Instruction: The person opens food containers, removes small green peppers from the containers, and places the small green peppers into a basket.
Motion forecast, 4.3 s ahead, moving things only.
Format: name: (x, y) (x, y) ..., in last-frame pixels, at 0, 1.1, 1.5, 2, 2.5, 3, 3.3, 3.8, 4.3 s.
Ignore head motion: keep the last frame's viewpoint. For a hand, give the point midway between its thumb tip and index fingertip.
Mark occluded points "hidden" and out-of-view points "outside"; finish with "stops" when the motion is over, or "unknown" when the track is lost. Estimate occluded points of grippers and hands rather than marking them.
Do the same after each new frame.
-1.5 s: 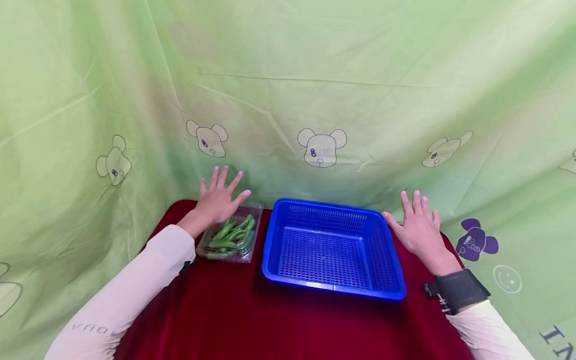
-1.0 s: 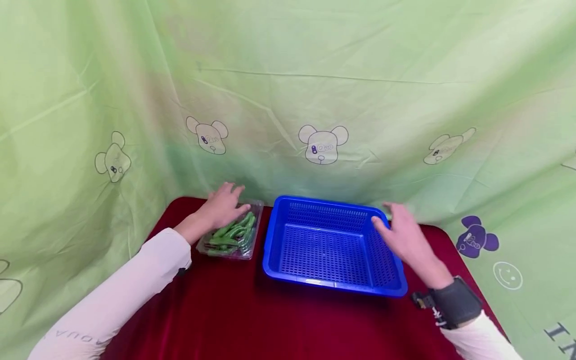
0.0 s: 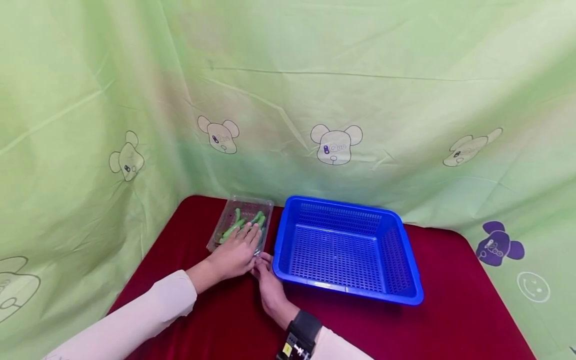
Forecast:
left hand: (262, 247) (261, 250) (260, 251) (259, 252) (250, 248) (238, 246) (237, 245) (235, 236) (230, 244)
right hand: (262, 260) (261, 257) (261, 257) (260, 256) (260, 255) (256, 254) (255, 254) (254, 255) (245, 259)

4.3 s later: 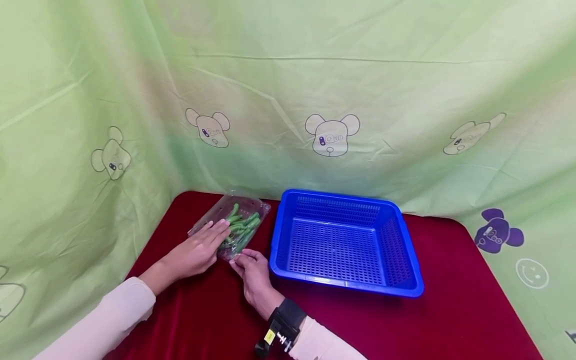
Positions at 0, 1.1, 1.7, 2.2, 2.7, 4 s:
clear plastic clamshell container: (231, 223) (233, 226) (228, 225) (219, 228) stops
left hand: (226, 241) (231, 235) (232, 236) (221, 238) (219, 239) (197, 192)
right hand: (242, 256) (250, 245) (254, 243) (257, 242) (259, 241) (234, 259)

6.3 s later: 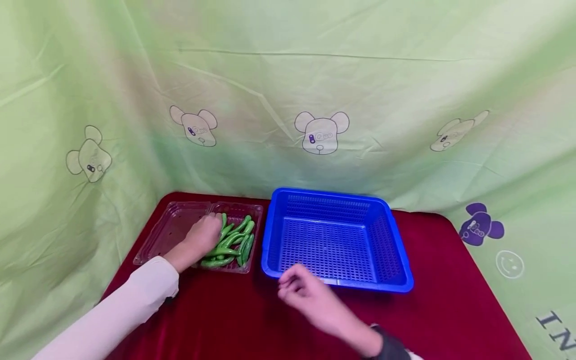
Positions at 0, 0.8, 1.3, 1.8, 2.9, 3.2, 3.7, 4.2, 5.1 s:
small green pepper: (226, 230) (230, 225) (232, 223) (241, 202) (344, 192) (359, 211) (365, 222) (362, 227) (353, 226)
left hand: (221, 227) (227, 230) (228, 227) (238, 210) (350, 193) (365, 213) (364, 226) (361, 227) (304, 202)
right hand: (287, 291) (398, 287) (395, 296) stops

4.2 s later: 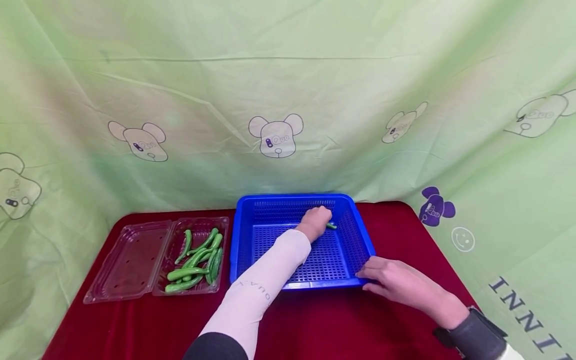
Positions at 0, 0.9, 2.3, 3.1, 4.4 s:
small green pepper: (195, 258) hidden (202, 249) (244, 191) (333, 228)
left hand: (330, 224) (268, 209) (203, 248) (251, 186) (332, 226)

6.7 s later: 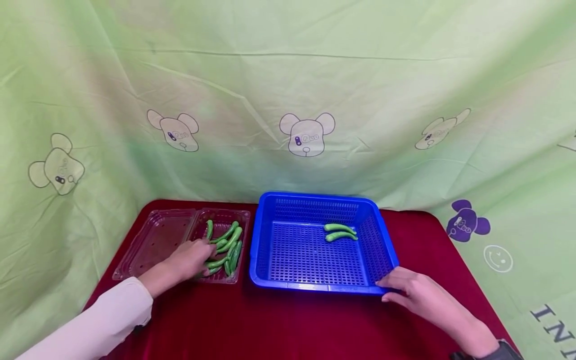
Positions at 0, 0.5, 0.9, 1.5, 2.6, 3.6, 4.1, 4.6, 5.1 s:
small green pepper: (213, 263) (215, 255) (221, 233) (271, 196) (355, 223) (351, 241) (351, 239) (341, 239) (341, 239)
left hand: (211, 269) (212, 262) (217, 239) (273, 196) (355, 226) (354, 241) (355, 240) (330, 221) (225, 236)

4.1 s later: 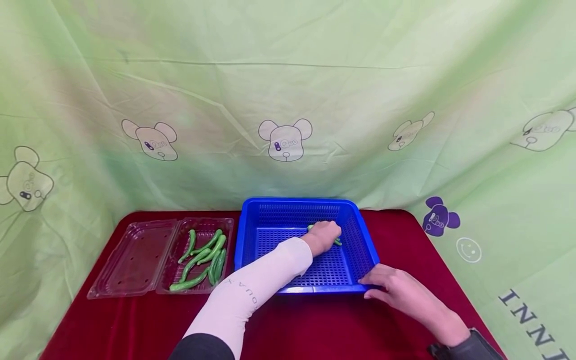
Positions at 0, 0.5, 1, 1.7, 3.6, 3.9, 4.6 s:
small green pepper: (191, 243) (191, 243) (191, 243) (191, 243) (189, 249) (217, 238) (291, 208)
left hand: (338, 241) (313, 223) (208, 244) (210, 251) (205, 240) unknown

